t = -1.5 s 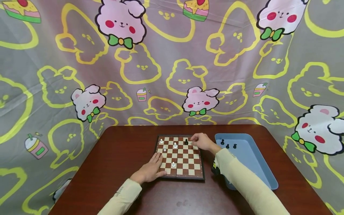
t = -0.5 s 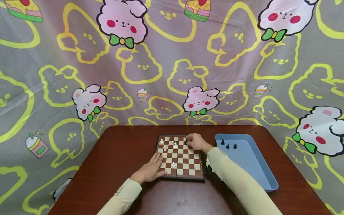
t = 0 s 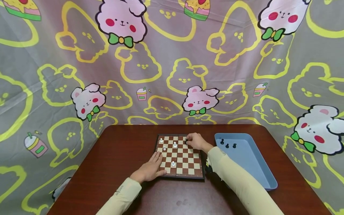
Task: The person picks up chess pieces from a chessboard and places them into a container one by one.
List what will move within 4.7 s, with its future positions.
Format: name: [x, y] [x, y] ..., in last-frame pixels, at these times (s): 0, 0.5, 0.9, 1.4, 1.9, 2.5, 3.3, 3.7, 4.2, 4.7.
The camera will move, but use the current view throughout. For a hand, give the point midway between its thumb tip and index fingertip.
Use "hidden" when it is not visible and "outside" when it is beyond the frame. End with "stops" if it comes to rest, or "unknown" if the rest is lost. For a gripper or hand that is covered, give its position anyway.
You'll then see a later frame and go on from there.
black chess piece: [187, 141] [188, 141] [190, 142] [197, 140] [206, 142] [219, 145] [228, 149] [229, 150] [227, 153] [227, 153]
right hand: [186, 142] [187, 141] [189, 141] [197, 140] [206, 141] [219, 145] [228, 149] [229, 150] [228, 147] [216, 146]

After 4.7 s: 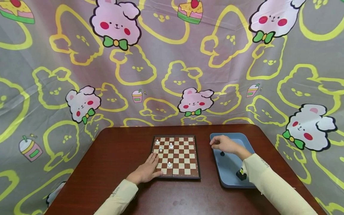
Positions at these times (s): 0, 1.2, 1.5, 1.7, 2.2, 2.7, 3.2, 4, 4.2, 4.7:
small white chess pawn: [169, 165] [169, 165] [169, 165] [169, 165] [169, 165] [169, 164] [169, 164] [175, 160] [179, 157] [188, 150]
right hand: [211, 146] [184, 154] [179, 157] [176, 159] [171, 162] [169, 164] [169, 166] [174, 161] [177, 158] [187, 151]

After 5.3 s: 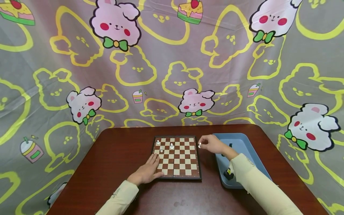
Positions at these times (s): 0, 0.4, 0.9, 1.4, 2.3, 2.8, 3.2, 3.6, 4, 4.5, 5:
small white chess pawn: [200, 145] [210, 143] [222, 142] [230, 144] [229, 147] stops
right hand: [199, 146] [209, 143] [222, 142] [229, 144] [233, 146] [227, 144] [219, 143] [208, 143] [195, 145] [184, 147] [177, 147]

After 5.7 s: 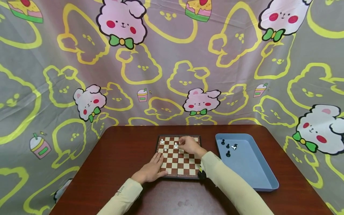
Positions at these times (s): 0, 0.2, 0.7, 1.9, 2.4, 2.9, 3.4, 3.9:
tall white chess piece: [176, 146] [176, 146] [175, 145] [188, 142] [196, 139] [209, 138] [222, 142] [232, 147]
right hand: [177, 145] [176, 145] [174, 145] [187, 141] [196, 138] [209, 138] [222, 141] [232, 146]

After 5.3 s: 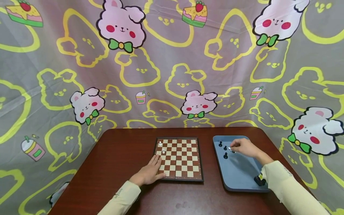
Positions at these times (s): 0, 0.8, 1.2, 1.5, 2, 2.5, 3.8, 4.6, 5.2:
short white chess piece: [163, 152] [163, 152] [163, 152] [163, 152] [163, 152] [163, 152] [164, 151] [170, 151] [185, 145]
right hand: [230, 149] [207, 144] [196, 145] [188, 146] [179, 148] [169, 150] [162, 151] [168, 151] [184, 145]

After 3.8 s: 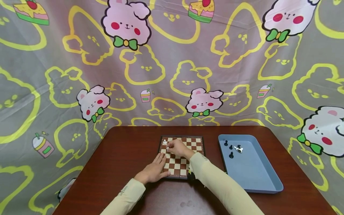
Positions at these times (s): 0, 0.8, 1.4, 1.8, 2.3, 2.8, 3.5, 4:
short white chess piece: [168, 149] [174, 149] [189, 144] [203, 141] [218, 141] [228, 144] [235, 148] [230, 149]
right hand: [166, 150] [172, 149] [188, 144] [201, 141] [217, 141] [227, 144] [235, 148] [237, 149]

